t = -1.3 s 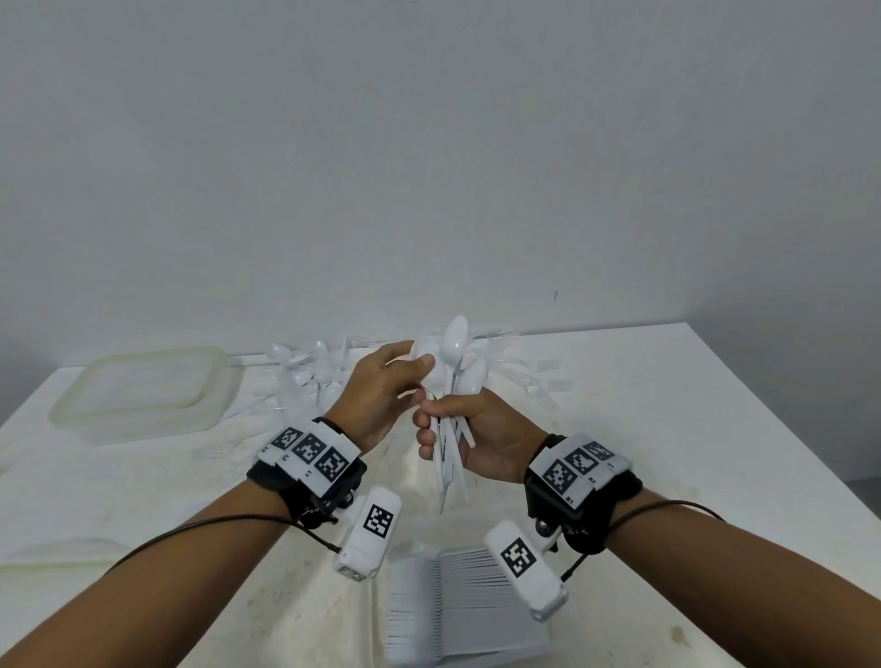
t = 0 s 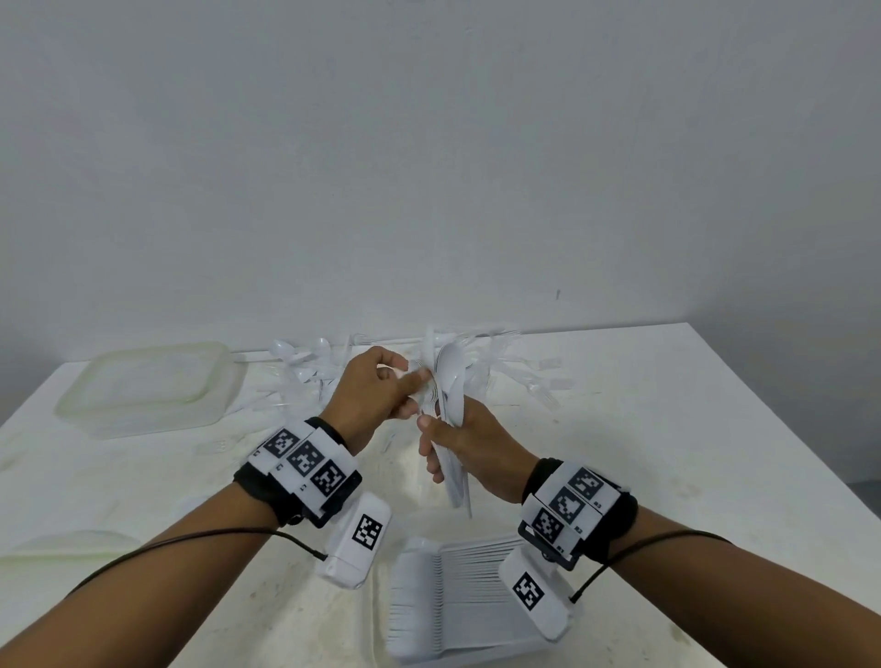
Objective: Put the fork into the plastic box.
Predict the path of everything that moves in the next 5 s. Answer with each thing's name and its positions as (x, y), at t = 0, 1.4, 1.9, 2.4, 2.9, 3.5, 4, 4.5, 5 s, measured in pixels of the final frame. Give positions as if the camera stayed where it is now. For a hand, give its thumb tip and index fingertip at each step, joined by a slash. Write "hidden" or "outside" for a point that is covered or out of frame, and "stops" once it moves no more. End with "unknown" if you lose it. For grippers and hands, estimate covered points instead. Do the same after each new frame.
stack of white plastic spoons: (447, 413) (430, 425) (431, 431) (433, 426) (430, 430) (436, 424) (441, 435) (442, 443) (440, 444)
left hand: (423, 372)/(408, 368) (394, 346)/(409, 348) (402, 352)/(414, 350) (405, 351)/(423, 360) (409, 360)/(418, 353) (398, 358)/(406, 356) (420, 377)/(429, 375) (432, 380)/(445, 374) (427, 395)/(446, 366)
right hand: (420, 415)/(421, 422) (415, 433)/(409, 434) (413, 425)/(405, 448) (427, 413)/(409, 425) (422, 430)/(425, 439) (423, 398)/(401, 432) (415, 406)/(401, 435) (414, 408)/(396, 442) (419, 402)/(397, 465)

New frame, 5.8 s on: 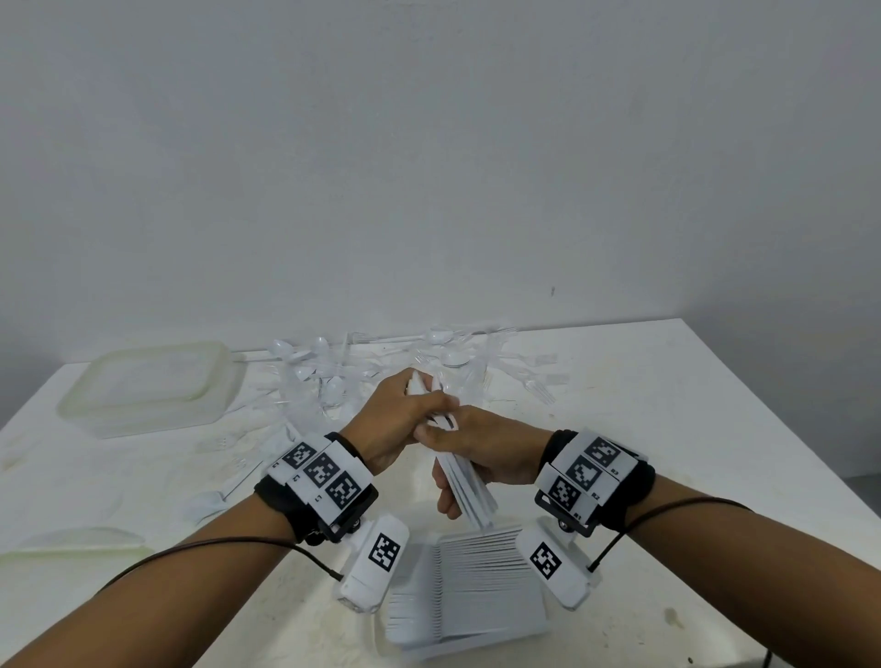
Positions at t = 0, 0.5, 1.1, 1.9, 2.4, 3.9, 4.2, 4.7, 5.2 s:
stack of white plastic spoons: (452, 455) (455, 466) (440, 449) (433, 404) (410, 463) (460, 612) (458, 615) (459, 619) (467, 623)
left hand: (458, 403)/(439, 395) (419, 412)/(443, 388) (428, 377)/(418, 372) (467, 415)/(458, 451) (432, 465)/(427, 474) (461, 632)/(471, 586) (443, 614)/(454, 579) (439, 600)/(452, 598) (371, 461)/(389, 463)
right hand: (413, 426)/(415, 442) (409, 459)/(420, 465) (415, 459)/(414, 461) (441, 455)/(424, 483) (462, 458)/(443, 413) (497, 598)/(508, 597) (491, 589)/(483, 576) (488, 587)/(484, 581) (512, 421)/(512, 420)

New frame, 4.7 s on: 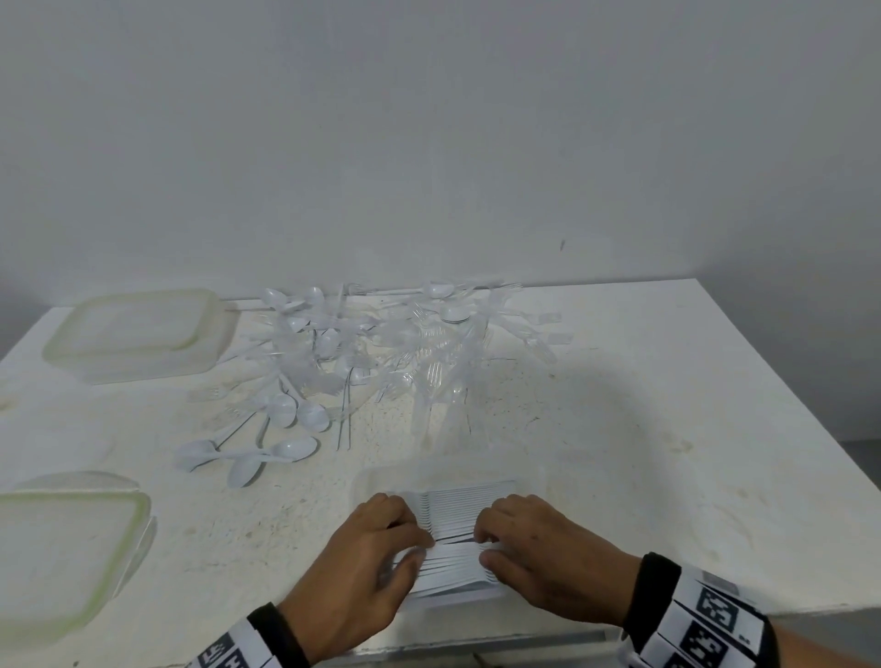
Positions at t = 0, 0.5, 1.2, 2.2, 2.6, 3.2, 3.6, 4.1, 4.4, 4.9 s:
bunch of white plastic spoons: hidden hidden hidden hidden (467, 301) (468, 325) (470, 319) (452, 316) (451, 320) (458, 327)
handful of white plastic spoons: hidden hidden hidden hidden hidden hidden (310, 363) (293, 383) (296, 416) (307, 409)
left hand: (428, 556)/(441, 554) (362, 419)/(380, 421) (282, 372)/(302, 372) (341, 382)/(320, 394) (350, 384)/(341, 385) (313, 377)/(312, 383) (301, 366)/(296, 377) (284, 392)/(281, 399) (268, 448)/(270, 433) (289, 430)/(277, 422)
right hand: (478, 545)/(474, 538) (511, 381)/(510, 381) (442, 302)/(431, 302) (458, 306)/(457, 304) (481, 306)/(464, 308) (488, 324)/(482, 326) (489, 320)/(495, 322) (473, 325)/(479, 324) (471, 330)/(479, 328) (478, 335)/(484, 335)

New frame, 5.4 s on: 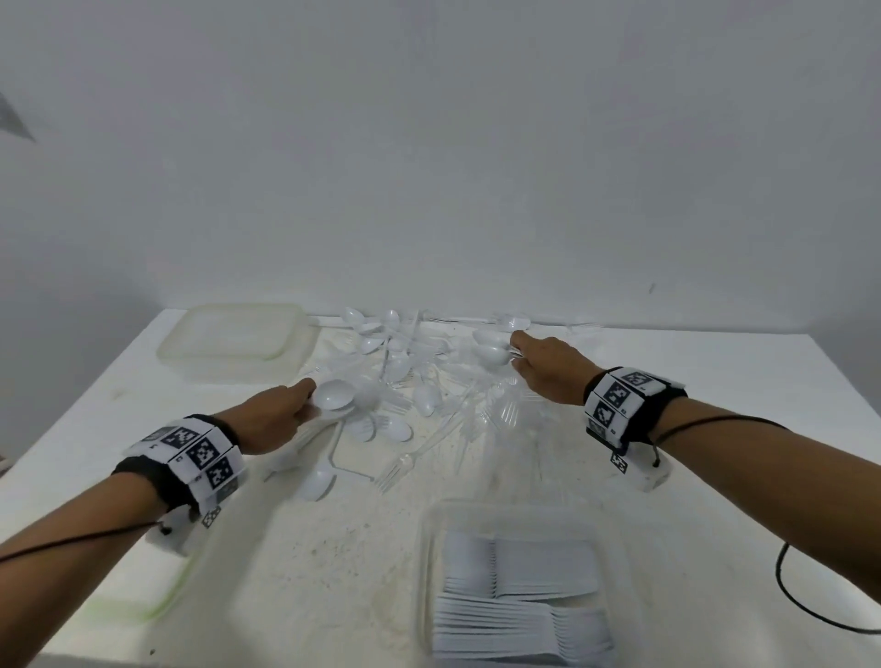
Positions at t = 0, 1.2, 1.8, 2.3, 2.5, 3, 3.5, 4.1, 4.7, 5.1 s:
bunch of white plastic spoons: (498, 348) (467, 348) (349, 416) (356, 435) (352, 441) (381, 384) (510, 357) (514, 333) (549, 305) (532, 314)
handful of white plastic spoons: (325, 399) (325, 409) (274, 374) (278, 375) (267, 380) (304, 421) (345, 449) (300, 378) (308, 405) (296, 377)
left hand: (306, 405)/(299, 412) (301, 424)/(300, 428) (262, 398)/(249, 406) (265, 397)/(254, 407) (254, 403)/(243, 416) (288, 450)/(294, 448) (325, 464)/(329, 461) (285, 399)/(280, 408) (293, 435)/(287, 436) (285, 399)/(285, 412)
right hand: (517, 359)/(517, 358) (481, 353)/(467, 346) (379, 399)/(349, 399) (374, 423)/(344, 416) (371, 425)/(345, 421) (403, 393)/(403, 382) (521, 369)/(522, 359) (531, 343)/(532, 348) (550, 318)/(573, 328) (545, 333)/(558, 331)

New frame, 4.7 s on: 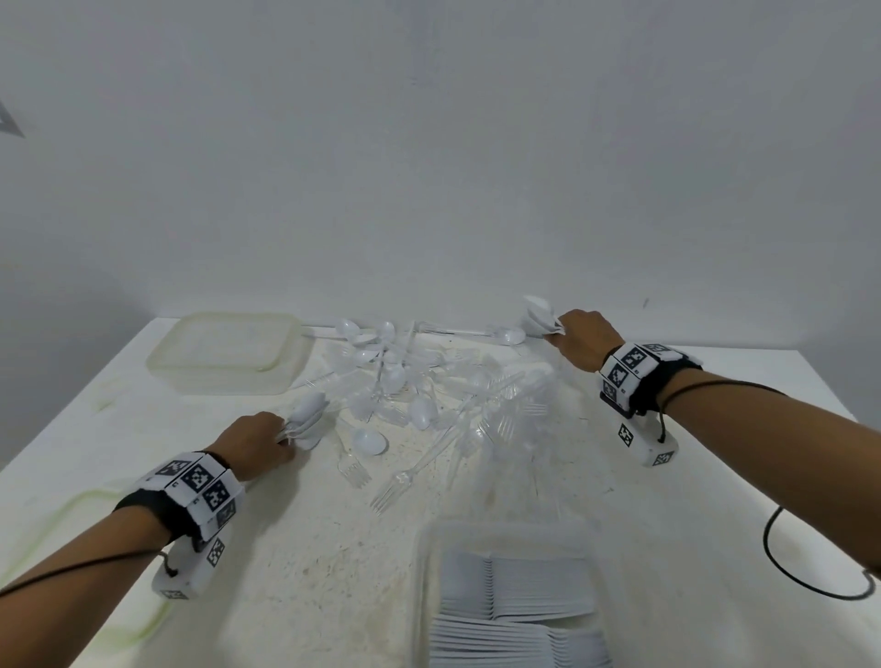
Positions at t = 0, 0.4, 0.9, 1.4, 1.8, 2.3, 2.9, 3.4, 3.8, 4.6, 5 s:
bunch of white plastic spoons: (545, 320) (528, 328) (521, 357) (520, 360) (518, 347) (537, 327) (573, 303) (596, 318) (591, 320) (511, 379) (507, 398)
handful of white plastic spoons: (301, 419) (290, 390) (330, 384) (348, 380) (392, 382) (438, 384) (451, 396) (459, 410) (460, 365) (481, 359) hidden
left hand: (286, 449)/(279, 450) (279, 413)/(278, 426) (319, 406)/(320, 414) (333, 398)/(328, 405) (373, 398)/(379, 390) (404, 392)/(413, 394) (417, 403)/(431, 394) (437, 410)/(443, 402) (448, 383)/(449, 373) (492, 396)/(503, 400) (499, 407)/(514, 406)
right hand: (546, 332)/(568, 343) (541, 347)/(554, 345) (527, 388)/(540, 379) (529, 383)/(540, 376) (528, 375)/(537, 370) (526, 355)/(538, 360) (562, 330)/(574, 331) (583, 343)/(592, 347) (580, 331)/(576, 343) (490, 369)/(476, 377) (487, 377)/(468, 388)

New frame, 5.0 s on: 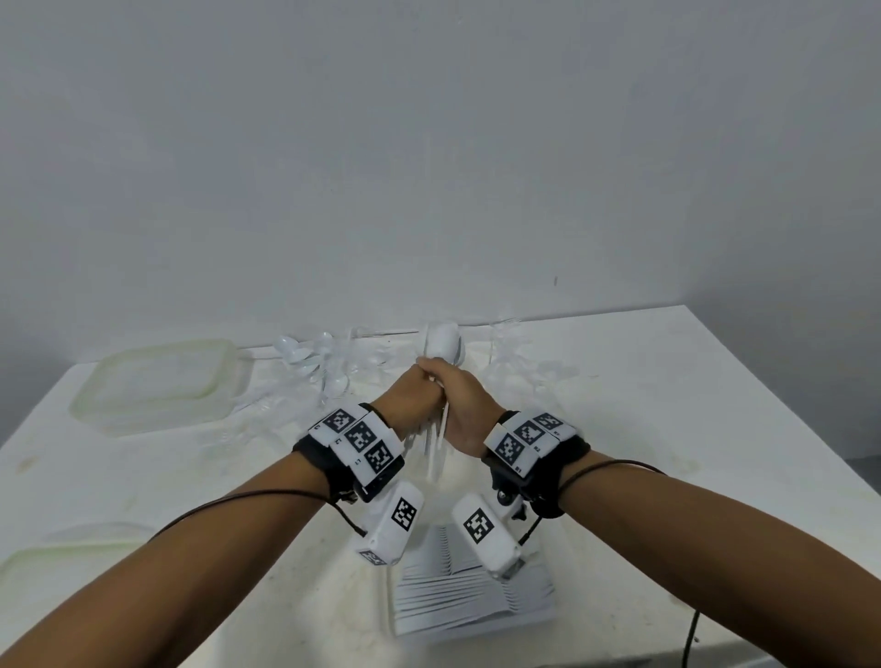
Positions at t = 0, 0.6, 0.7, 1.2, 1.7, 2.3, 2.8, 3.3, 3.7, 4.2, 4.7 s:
bunch of white plastic spoons: (439, 379) (450, 403) (448, 407) (451, 417) (453, 420) (440, 419) (442, 412) stops
left hand: (433, 388)/(448, 386) (431, 351)/(421, 359) (424, 349)/(427, 353) (415, 365)/(432, 365) (419, 368)/(431, 360) (395, 385)/(421, 381) (406, 377)/(411, 375) (396, 378)/(396, 363) (401, 373)/(410, 364) (424, 348)/(435, 361) (408, 368)/(422, 363)
right hand: (417, 362)/(402, 375) (427, 394)/(424, 396) (421, 405)/(421, 404) (420, 422)/(420, 426) (421, 411)/(422, 425) (411, 426)/(406, 432) (422, 412)/(415, 417) (419, 413)/(413, 413) (413, 409)/(404, 406) (412, 410)/(405, 414) (418, 402)/(407, 409)

